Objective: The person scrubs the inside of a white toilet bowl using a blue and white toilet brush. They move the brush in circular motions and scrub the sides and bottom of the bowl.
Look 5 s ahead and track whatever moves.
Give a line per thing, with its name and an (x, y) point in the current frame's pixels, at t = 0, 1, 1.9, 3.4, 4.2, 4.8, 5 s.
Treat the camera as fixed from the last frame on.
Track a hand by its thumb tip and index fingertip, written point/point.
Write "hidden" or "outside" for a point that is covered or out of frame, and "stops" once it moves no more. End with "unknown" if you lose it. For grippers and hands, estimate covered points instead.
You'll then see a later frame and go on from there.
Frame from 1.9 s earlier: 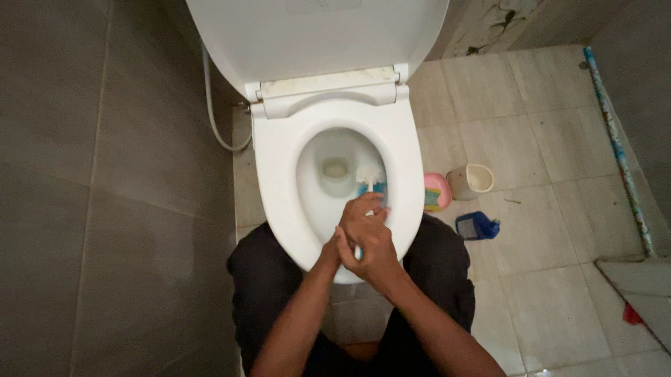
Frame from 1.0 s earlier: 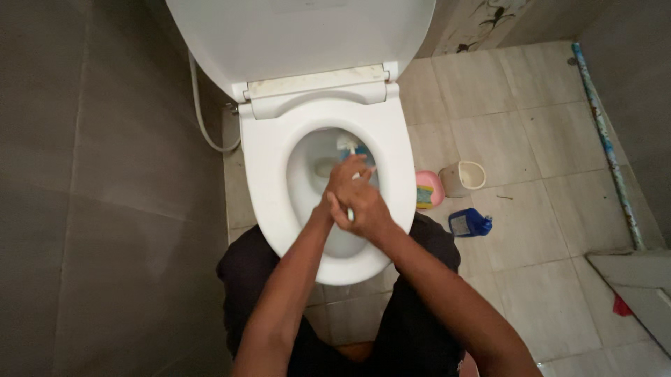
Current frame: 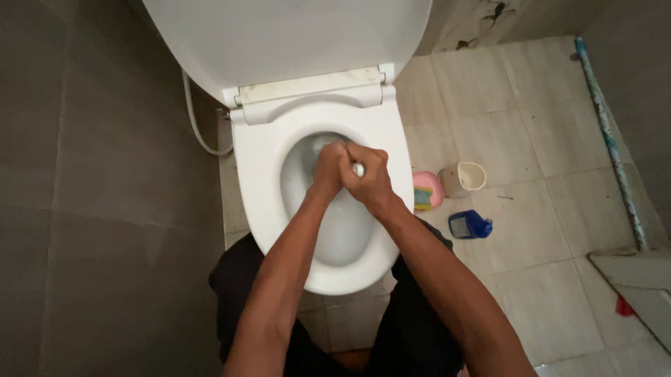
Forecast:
blue and white toilet brush: (340, 159) (328, 173) (340, 166) (333, 174) (341, 173) stops
left hand: (356, 159)/(350, 160) (344, 172)/(343, 174) (350, 167)/(349, 169) (336, 172)/(337, 173) (344, 171)/(342, 172) (346, 172)/(347, 167) (346, 175)/(348, 170)
right hand: (340, 154)/(344, 160) (336, 166)/(347, 177) (373, 149)/(368, 174) (377, 150)/(369, 180) (390, 136)/(385, 163) stops

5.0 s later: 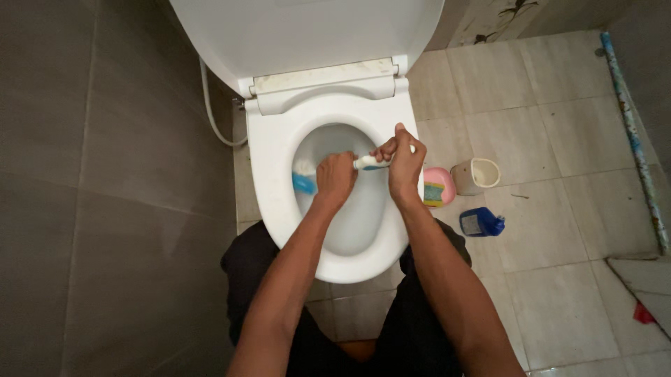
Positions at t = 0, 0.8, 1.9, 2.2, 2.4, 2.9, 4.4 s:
blue and white toilet brush: (349, 167) (348, 173) (346, 186) (343, 181) (337, 173) (341, 188) (331, 180)
left hand: (353, 164)/(355, 159) (354, 168)/(354, 168) (356, 176)/(351, 181) (353, 173)/(350, 175) (351, 162)/(346, 169) (348, 185)/(348, 178) (341, 173)/(342, 174)
right hand: (401, 124)/(394, 152) (400, 128)/(392, 158) (401, 138)/(388, 159) (393, 140)/(383, 159) (372, 154)/(367, 179) (391, 145)/(382, 176) (366, 166)/(359, 183)

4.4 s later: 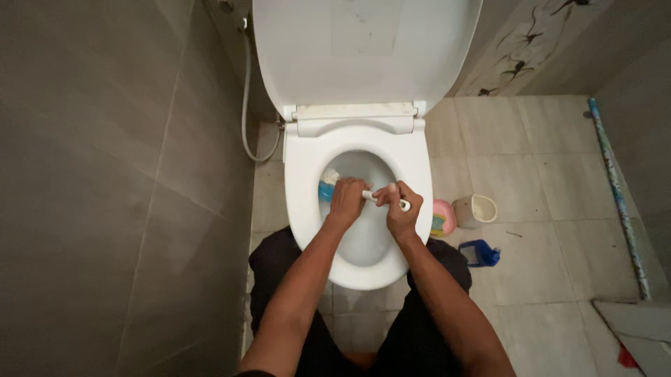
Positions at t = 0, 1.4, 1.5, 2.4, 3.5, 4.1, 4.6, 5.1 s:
blue and white toilet brush: (359, 194) (359, 201) (360, 204) (360, 202) (359, 196) (369, 208) (364, 203) (363, 200)
left hand: (366, 190)/(366, 191) (373, 195)/(366, 201) (375, 195)/(367, 203) (373, 197)/(367, 204) (370, 194)/(363, 199) (371, 211)/(374, 201) (368, 200)/(370, 194) (371, 191)/(366, 197)
right hand: (394, 183)/(385, 198) (394, 188)/(386, 207) (401, 185)/(391, 208) (391, 187)/(384, 207) (387, 194)/(381, 208) (420, 171)/(409, 194) (416, 173)/(404, 195) (414, 174)/(404, 195)

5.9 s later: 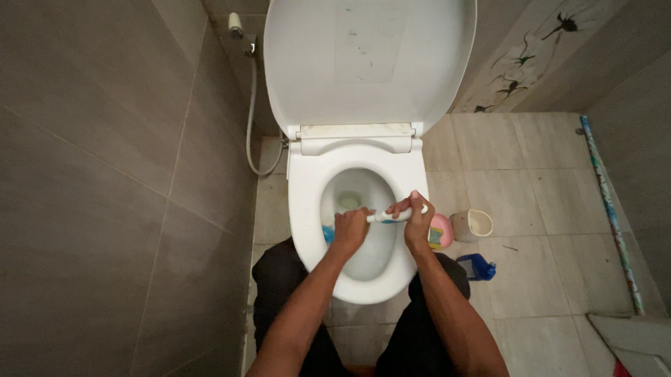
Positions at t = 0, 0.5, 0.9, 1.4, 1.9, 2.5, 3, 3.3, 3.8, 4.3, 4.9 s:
blue and white toilet brush: (365, 220) (366, 227) (367, 219) (370, 232) (375, 243) (372, 246) (374, 240) (375, 250) (372, 244) (371, 231) (373, 225)
left hand: (367, 221)/(371, 214) (369, 229)/(369, 223) (370, 215)/(372, 213) (375, 220)/(369, 228) (379, 234)/(375, 238) (375, 246)/(377, 241) (375, 238)/(379, 234) (379, 248)/(378, 246) (380, 239)/(379, 238) (378, 228)/(378, 228) (380, 226)/(379, 225)
right hand: (415, 192)/(404, 210) (420, 192)/(408, 213) (414, 201)/(402, 218) (421, 205)/(409, 229) (416, 221)/(405, 245) (408, 227)/(403, 251) (411, 222)/(407, 245) (412, 227)/(410, 253) (401, 231)/(399, 254) (396, 210)/(393, 233) (382, 200)/(383, 217)

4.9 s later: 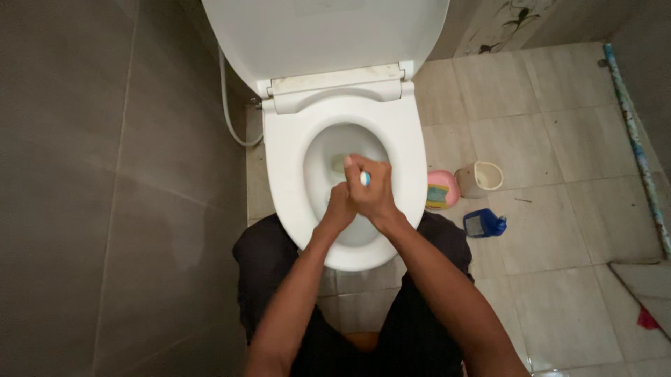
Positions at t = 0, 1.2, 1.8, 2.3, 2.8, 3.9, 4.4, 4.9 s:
blue and white toilet brush: (350, 190) (345, 204) (350, 209) (346, 207) (347, 213) (348, 219) (346, 212) (346, 207)
left hand: (362, 191)/(362, 190) (362, 202)/(357, 191) (364, 203)/(363, 200) (364, 201)/(364, 203) (368, 222)/(360, 210) (364, 221)/(364, 212) (367, 205)/(361, 211) (368, 200)/(362, 212)
right hand: (349, 158)/(354, 178) (331, 196)/(340, 211) (337, 200)/(348, 216) (332, 199)/(343, 214) (332, 203)/(347, 221) (332, 207)/(344, 221) (330, 211)/(337, 219) (334, 208)/(338, 213)

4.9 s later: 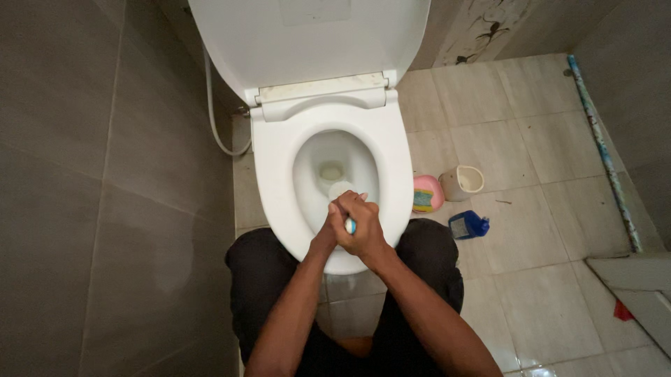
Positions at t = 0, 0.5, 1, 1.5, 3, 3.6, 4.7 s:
blue and white toilet brush: (345, 206) (346, 215) (349, 207) (349, 218) (355, 182) (353, 180) (354, 187)
left hand: (365, 200)/(359, 212) (365, 213)/(365, 211) (370, 202)/(360, 209) (363, 219)/(362, 218) (373, 181)/(371, 167) (362, 182)/(363, 170) (369, 184)/(367, 177)
right hand: (334, 207)/(338, 212) (332, 217)/(336, 221) (340, 209)/(341, 212) (333, 223)/(339, 230) (306, 188)/(322, 194) (313, 200)/(323, 201) (308, 203)/(322, 205)

